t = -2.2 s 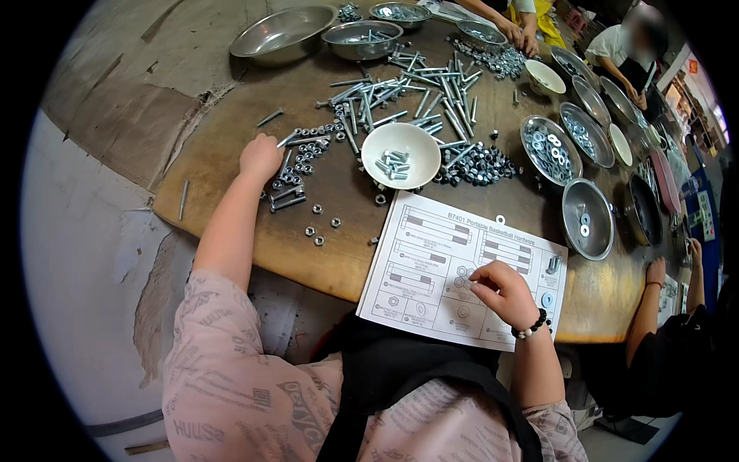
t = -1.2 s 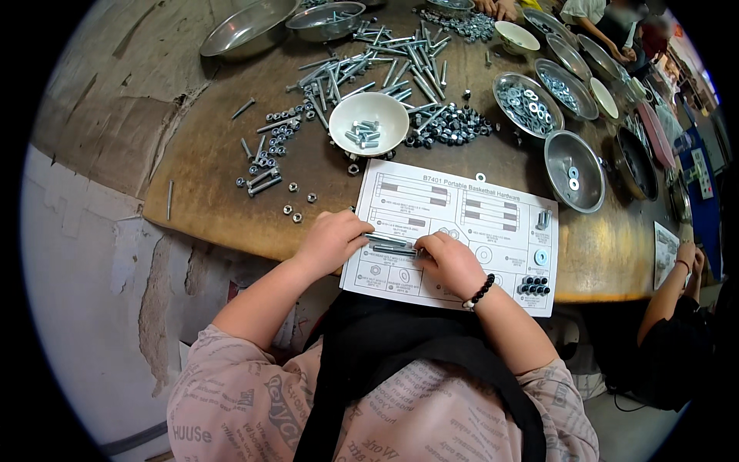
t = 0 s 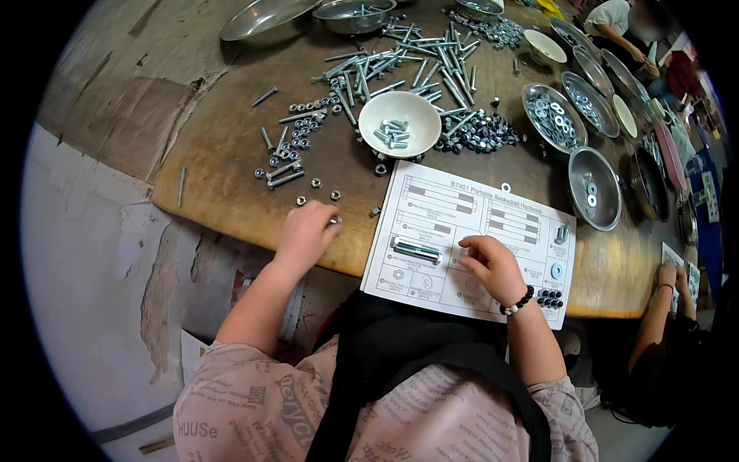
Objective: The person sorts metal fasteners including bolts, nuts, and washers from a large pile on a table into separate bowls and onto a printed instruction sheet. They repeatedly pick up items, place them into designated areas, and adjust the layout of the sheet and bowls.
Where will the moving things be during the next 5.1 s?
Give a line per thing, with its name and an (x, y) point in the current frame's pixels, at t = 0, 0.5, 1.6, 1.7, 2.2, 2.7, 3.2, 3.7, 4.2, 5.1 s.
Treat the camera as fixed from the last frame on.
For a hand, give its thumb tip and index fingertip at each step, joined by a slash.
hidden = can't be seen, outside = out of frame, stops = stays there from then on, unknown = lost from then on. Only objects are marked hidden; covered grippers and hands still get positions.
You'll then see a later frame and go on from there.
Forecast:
steel hex nut: (334, 221) (399, 274) stops
bunch of long steel bolts: hidden hidden hidden hidden (357, 69) (334, 61) (384, 71) (535, 177) (538, 224) (510, 219)
left hand: (339, 231)/(338, 217) (394, 280)/(400, 260) (362, 83)/(335, 71) (369, 85)/(341, 69) (361, 83)/(352, 60) (337, 72)/(322, 48) (398, 65)/(391, 33) (510, 166)/(525, 124) (509, 231)/(536, 216) (474, 231)/(494, 206)
right hand: (461, 263)/(464, 246) (477, 264)/(479, 250) (479, 257)/(478, 251) (479, 258)/(478, 252) (479, 258)/(477, 252) (477, 256)/(475, 251) (482, 211)/(479, 194) (557, 175)/(543, 162) (565, 209)/(560, 204) (546, 200)/(546, 210)

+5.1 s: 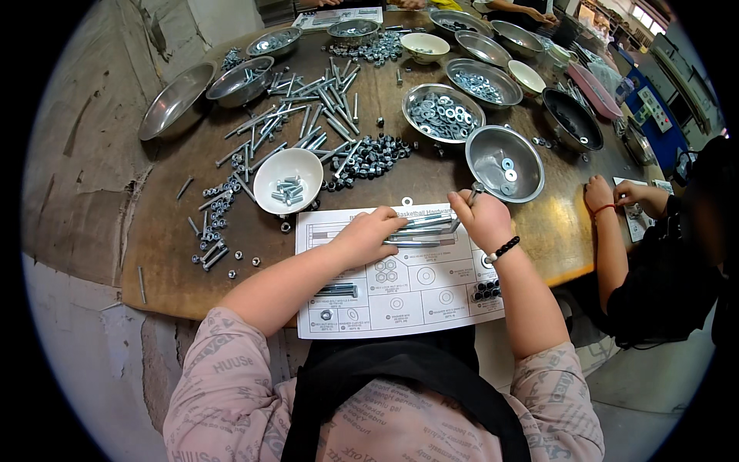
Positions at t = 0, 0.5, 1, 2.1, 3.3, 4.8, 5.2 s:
left hand: (391, 253)/(403, 223) (394, 252)/(400, 213) (408, 250)/(407, 218) (395, 243)/(393, 240) (416, 249)/(415, 218) (348, 245)/(354, 222) (293, 245)/(294, 228)
right hand: (447, 199)/(454, 208) (433, 238)/(432, 228) (465, 201)/(453, 194) (473, 199)/(451, 197) (478, 199)/(453, 192) (437, 249)/(426, 211) (441, 245)/(437, 210)

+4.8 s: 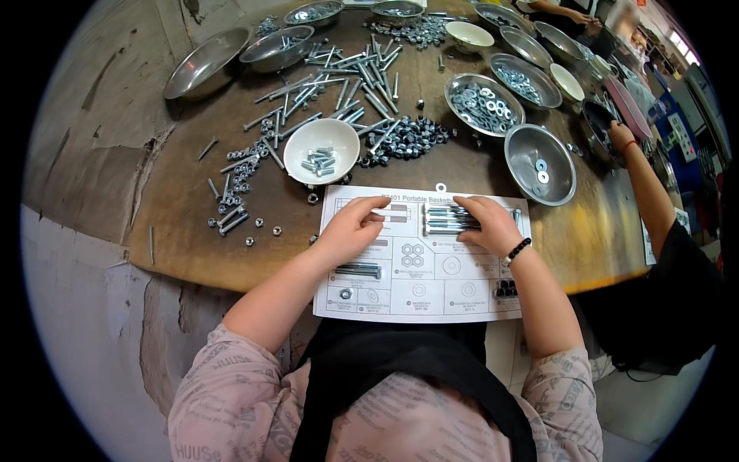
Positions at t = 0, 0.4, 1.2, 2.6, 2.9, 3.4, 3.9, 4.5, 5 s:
small stack of flat washers: hidden hidden hidden hidden hidden (476, 110) (488, 98) (506, 94) (453, 171)
left hand: (376, 225)/(384, 202) (317, 219)/(321, 201) (298, 254)/(301, 242) (298, 258)/(303, 249) unknown
right hand: (463, 240)/(457, 200) (468, 236)/(468, 201) (510, 134)/(508, 127) (477, 107)/(479, 95) (484, 117)/(477, 104) (482, 116)/(477, 113) (492, 94)/(490, 94) (512, 93)/(502, 89) (469, 155)/(453, 152)

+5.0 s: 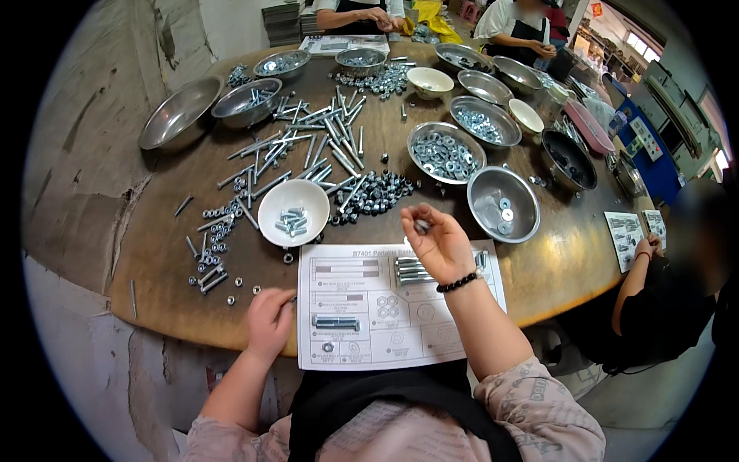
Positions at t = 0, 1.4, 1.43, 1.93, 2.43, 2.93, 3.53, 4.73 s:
small stack of flat washers: (423, 225) (430, 309) (433, 311) (445, 329) stops
four steel hex nuts: hidden hidden hidden hidden hidden hidden (238, 239) (327, 260)
left hand: (293, 305)/(294, 293) (421, 320)/(437, 302) (424, 321)/(441, 304) (436, 333)/(447, 321) (317, 289)/(319, 270) (219, 280)/(206, 261) (240, 255)/(237, 235) (245, 263)/(243, 250)
right hand: (437, 207)/(422, 206) (541, 293)/(515, 275) (547, 294)/(524, 275) (551, 299)/(532, 286) (512, 286)/(504, 275) (353, 307)/(346, 298) (283, 283)/(281, 278) (325, 272)/(321, 257)

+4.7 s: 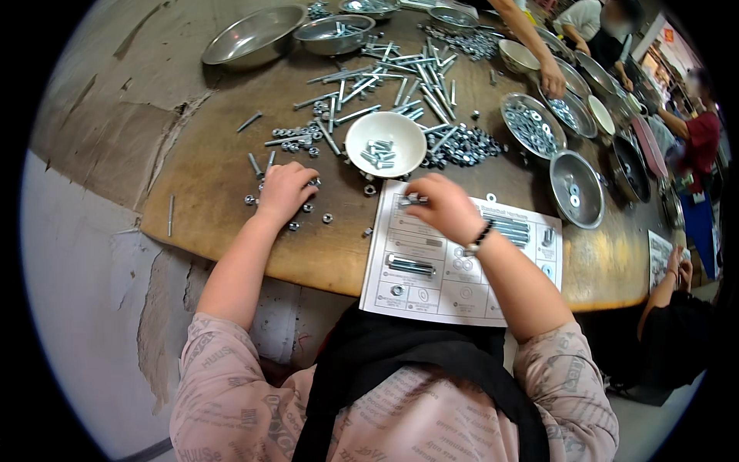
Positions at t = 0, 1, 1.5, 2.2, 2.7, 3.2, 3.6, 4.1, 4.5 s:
printed hardware sheet: (465, 254) (465, 254) (465, 261) (470, 260) (502, 275) (558, 287) (564, 286) (588, 279) (596, 276)
four steel hex nuts: (409, 200) (450, 254) (608, 278) stops
left hand: (313, 189)/(314, 176) (451, 270)/(466, 242) (392, 243)/(390, 220) (374, 226)/(375, 219) (416, 236)/(418, 231) (513, 267)/(512, 258) (518, 291)/(524, 276) (440, 268)/(449, 258) (424, 262)/(431, 251)
right hand: (409, 211)/(408, 195) (470, 270)/(474, 252) (549, 289)/(558, 273) (555, 316)/(557, 304) (573, 322)/(572, 312) (591, 325)/(587, 315) (588, 321)/(585, 309) (610, 312)/(604, 306) (613, 323)/(608, 319)

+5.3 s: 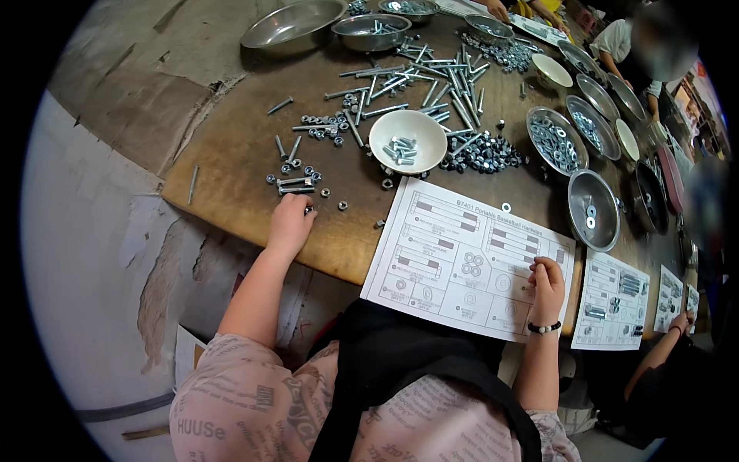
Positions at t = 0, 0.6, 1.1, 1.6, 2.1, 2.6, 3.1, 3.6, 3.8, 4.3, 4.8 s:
steel hex nut: (307, 210) (399, 283) stops
medium steel bolt: (296, 191) (296, 191) (301, 191) (318, 175) (446, 225) (429, 242) (413, 255) (418, 259) stops
medium steel bolt: (292, 181) (292, 181) (301, 182) (317, 168) (447, 236) (455, 242) (426, 270) (421, 266) stops
few steel hex nuts: hidden hidden hidden hidden hidden hidden hidden hidden (330, 132) (316, 133) (348, 174)
left hand: (315, 214)/(310, 200) (398, 293)/(409, 277) (296, 193)/(294, 179) (328, 184)/(313, 187) (436, 241)/(440, 234) (416, 249)/(426, 236) (391, 255)/(395, 246) (400, 265)/(406, 252) (401, 262)/(402, 244) (320, 141)/(316, 126) (346, 185)/(353, 169)
right hand: (539, 266)/(535, 260) (532, 267)/(528, 261) (529, 267)/(525, 261) (489, 257)/(484, 251) (450, 240)/(436, 233) (442, 260)/(440, 250) (446, 282)/(447, 269) (442, 280)/(443, 263) (462, 272)/(462, 254) (479, 261)/(480, 250) (447, 250)/(444, 237)

